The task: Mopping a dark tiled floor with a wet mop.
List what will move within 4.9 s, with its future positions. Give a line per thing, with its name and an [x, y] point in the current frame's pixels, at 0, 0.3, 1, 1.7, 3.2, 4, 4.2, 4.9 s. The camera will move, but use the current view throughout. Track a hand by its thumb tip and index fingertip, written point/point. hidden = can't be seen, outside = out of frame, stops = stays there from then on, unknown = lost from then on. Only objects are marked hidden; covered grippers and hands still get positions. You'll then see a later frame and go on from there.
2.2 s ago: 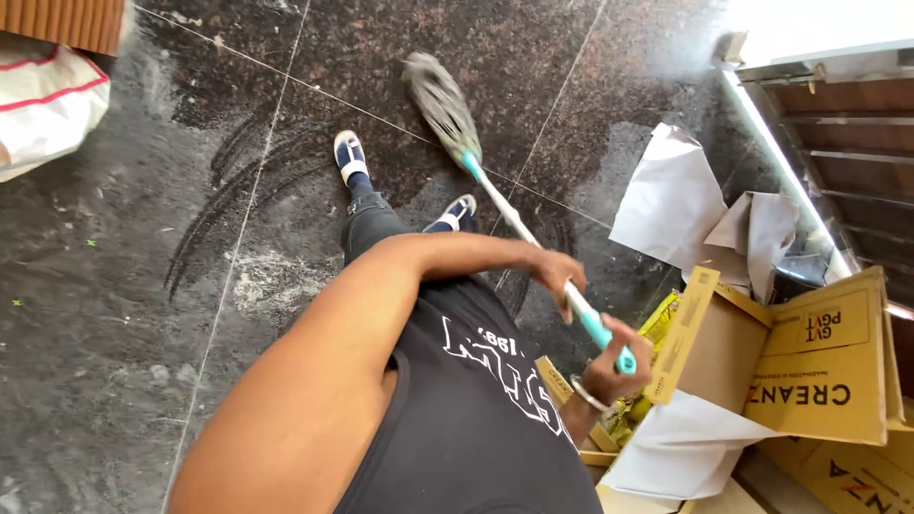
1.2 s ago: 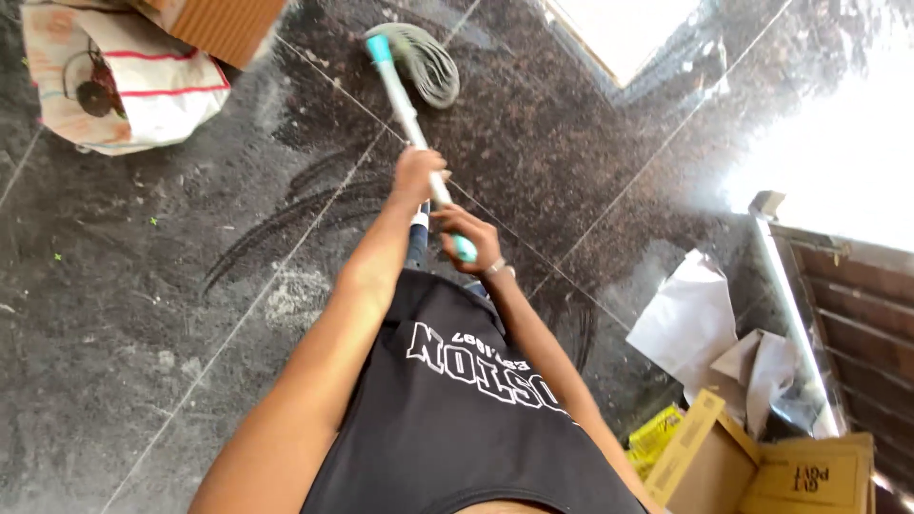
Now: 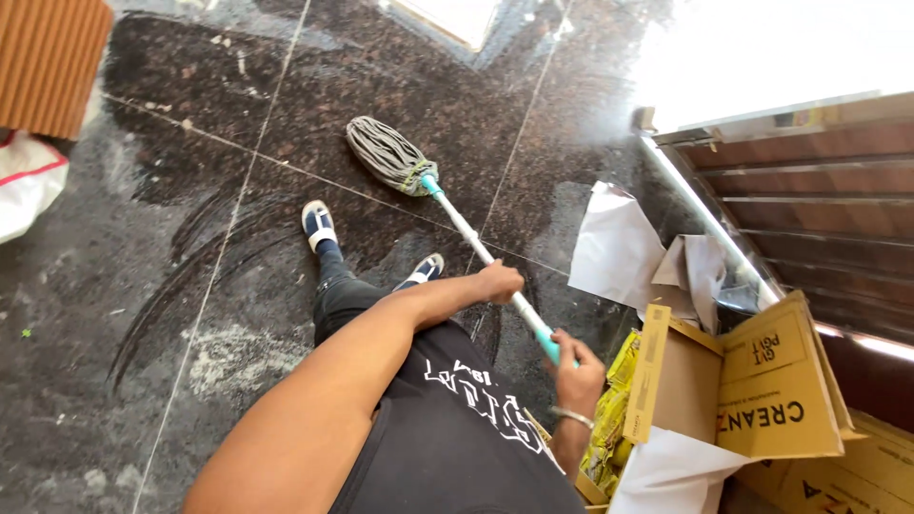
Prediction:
string mop with white and teal handle: [461, 226] [428, 198] [300, 1] [405, 243] [501, 292] [436, 166] [398, 104] [244, 102]
left hand: [507, 297]/[508, 294] [481, 289]/[484, 275] [382, 168]/[373, 106] [442, 324]/[451, 317] [516, 388]/[516, 377] [451, 243]/[453, 235] [411, 193]/[420, 183] [297, 174]/[286, 181]
right hand: [564, 334]/[555, 336] [525, 323]/[525, 314] [378, 104]/[376, 112] [517, 440]/[517, 414] [555, 427]/[561, 412] [470, 282]/[471, 284] [401, 247]/[410, 246] [236, 267]/[237, 253]

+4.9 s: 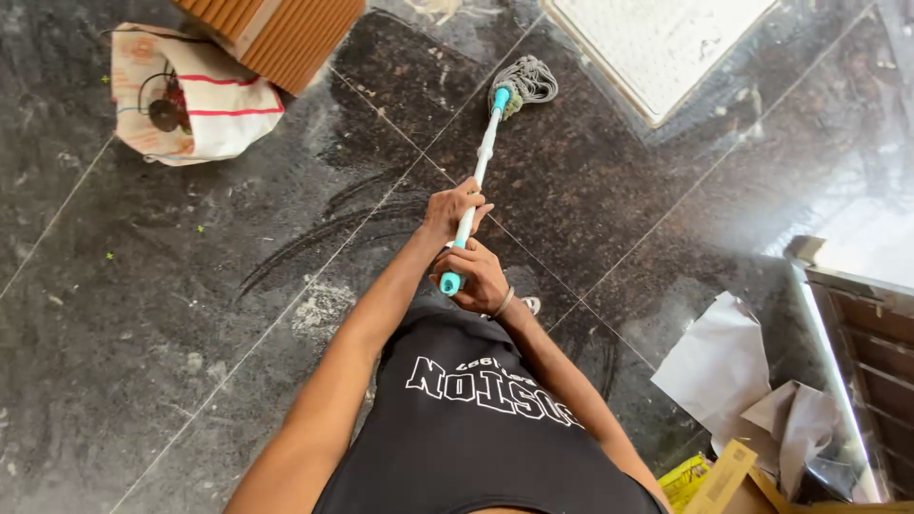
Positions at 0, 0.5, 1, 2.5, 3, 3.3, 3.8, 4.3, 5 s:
string mop with white and teal handle: [487, 146] [331, 176] [371, 253] [393, 320] [320, 300] [447, 375] [518, 498] [425, 424] [377, 365]
left hand: [489, 207]/[476, 209] [379, 221]/[368, 227] [450, 272]/[433, 264] [429, 367]/[423, 364] [387, 327]/[373, 316] [493, 446]/[489, 428] [497, 512]/[501, 505] [451, 453]/[440, 444] [438, 420]/[429, 407]
right hand: [436, 281]/[442, 272] [366, 304]/[365, 297] [456, 320]/[457, 316] [432, 445]/[424, 444] [382, 379]/[381, 380] outside outside outside outside

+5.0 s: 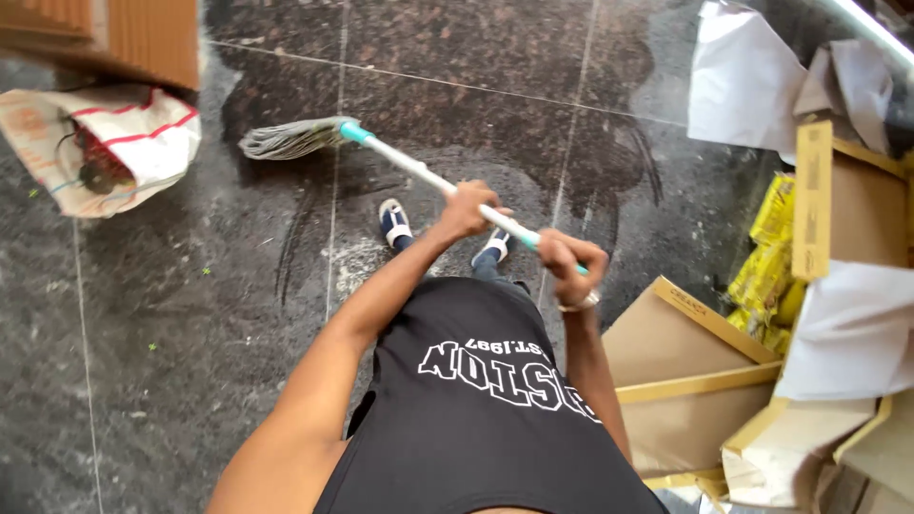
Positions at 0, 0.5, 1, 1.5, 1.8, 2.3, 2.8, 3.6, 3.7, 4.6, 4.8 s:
string mop with white and teal handle: [408, 164] [590, 228] [471, 169] [352, 206] [448, 192] [646, 273] [527, 237] [418, 257] [479, 249] [573, 275] [488, 263]
left hand: [506, 209]/[491, 207] [590, 284]/[587, 277] [539, 232]/[514, 234] [440, 226]/[418, 232] [543, 242]/[522, 238] [631, 325]/[628, 313] [567, 298]/[545, 293] [506, 281]/[494, 274] [568, 297]/[554, 284] [588, 320]/[570, 312] [528, 304]/[517, 302]
right hand: [556, 241]/[554, 265] [613, 300]/[607, 303] [558, 276]/[556, 290] [447, 252]/[446, 258] [610, 275]/[600, 297] [662, 339]/[657, 343] [600, 358]/[595, 372] [545, 316]/[534, 330] [620, 343]/[600, 350] [623, 389]/[618, 402] [586, 364]/[577, 378]

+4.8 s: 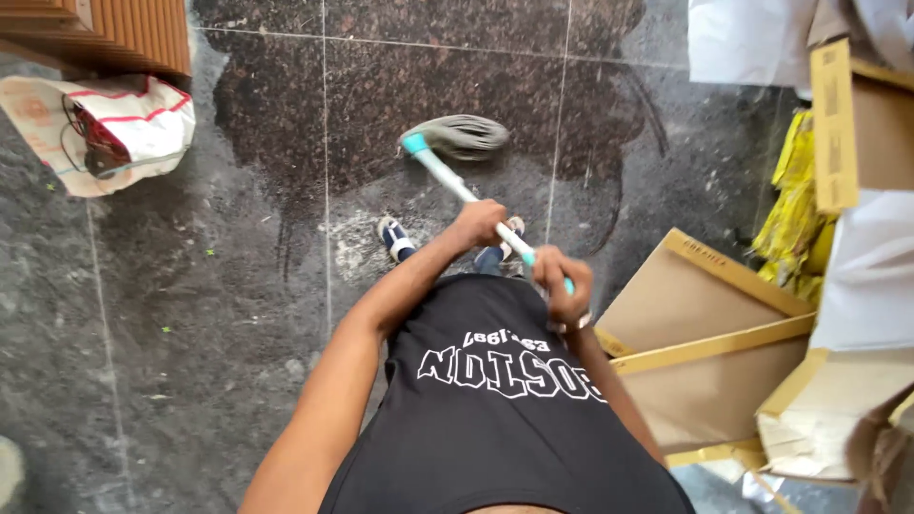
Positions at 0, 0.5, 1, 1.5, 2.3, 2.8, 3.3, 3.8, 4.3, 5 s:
string mop with white and teal handle: [447, 177] [369, 221] [570, 203] [513, 194] [343, 252] [569, 231] [576, 241] [388, 232] [302, 296] [626, 255]
left hand: [504, 234]/[493, 233] [437, 229]/[436, 214] [603, 260]/[617, 245] [553, 249]/[540, 247] [419, 248]/[417, 243] [618, 285]/[615, 283] [613, 295]/[598, 292] [469, 254]/[458, 261] [373, 282]/[363, 289] [653, 309]/[644, 295]
right hand: [545, 258]/[538, 276] [471, 223]/[466, 239] [616, 285]/[602, 291] [566, 266]/[560, 281] [454, 234]/[453, 255] [719, 330]/[712, 356] [652, 343]/[647, 360] [491, 302]/[484, 300] [384, 311]/[387, 318] [705, 340]/[692, 362]

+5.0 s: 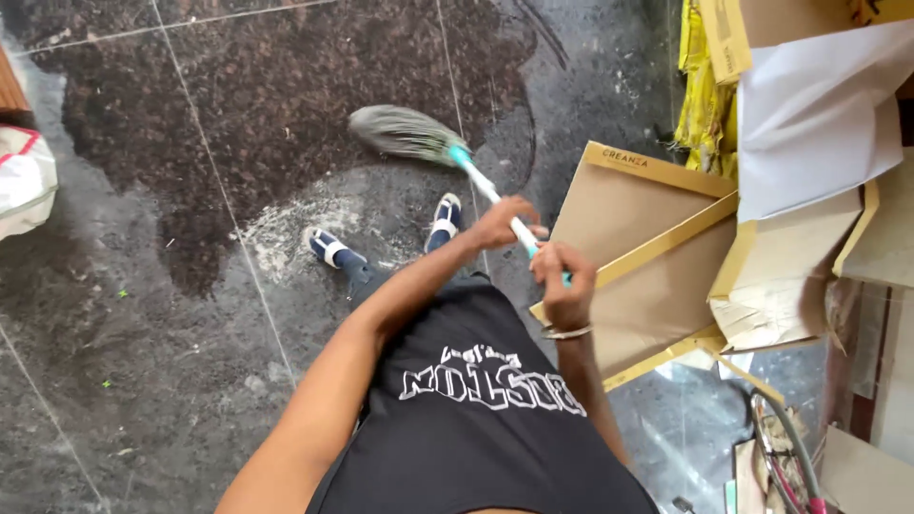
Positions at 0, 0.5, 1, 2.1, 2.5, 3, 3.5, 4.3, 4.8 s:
string mop with white and teal handle: [481, 181] [450, 205] [214, 281] [399, 251] [425, 222] [247, 268] [150, 327] [422, 238] [480, 252]
left hand: [539, 230]/[530, 219] [490, 251]/[476, 250] [323, 279]/[321, 278] [489, 267]/[476, 268] [486, 251]/[475, 248] [369, 259]/[352, 268] [245, 283]/[244, 294] [518, 254]/[504, 240] [528, 289]/[515, 287]
right hand: [550, 247]/[544, 274] [461, 297]/[467, 308] [292, 304]/[307, 318] [462, 364]/[472, 368] [456, 322]/[456, 323] [377, 273]/[382, 282] [212, 316]/[225, 317] [614, 286]/[585, 298] [545, 335]/[540, 345]

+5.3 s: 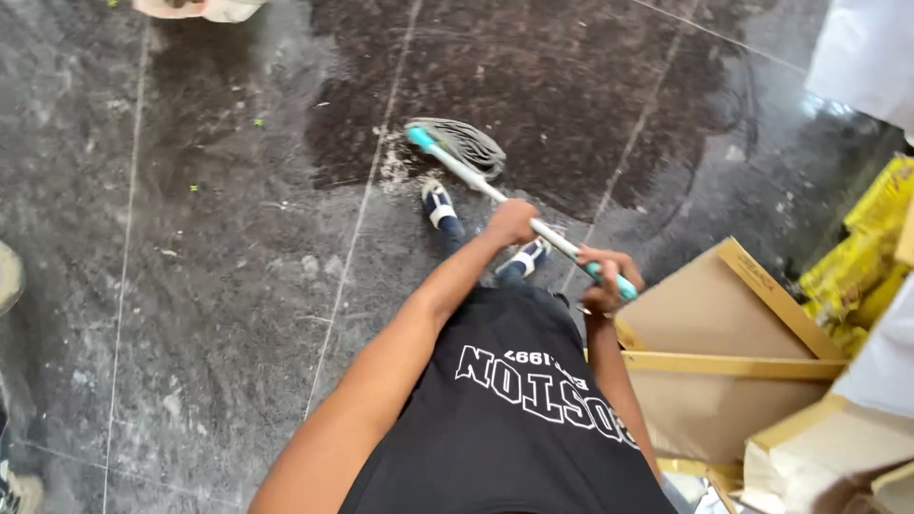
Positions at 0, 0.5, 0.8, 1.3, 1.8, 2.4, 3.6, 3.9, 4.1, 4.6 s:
string mop with white and teal handle: [467, 174] [269, 173] [275, 197] [208, 236] [99, 216] [72, 214] outside outside outside [68, 179]
left hand: [534, 229]/[530, 224] [346, 193]/[339, 189] [355, 219]/[352, 212] [287, 250]/[292, 245] [205, 237]/[207, 228] [169, 289]/[177, 287] outside outside [112, 78]/[115, 50] [135, 250]/[138, 249]
right hand: [611, 260]/[594, 259] [359, 216]/[353, 208] [369, 247]/[370, 245] [250, 311]/[256, 306] [75, 280]/[80, 279] outside outside outside outside outside

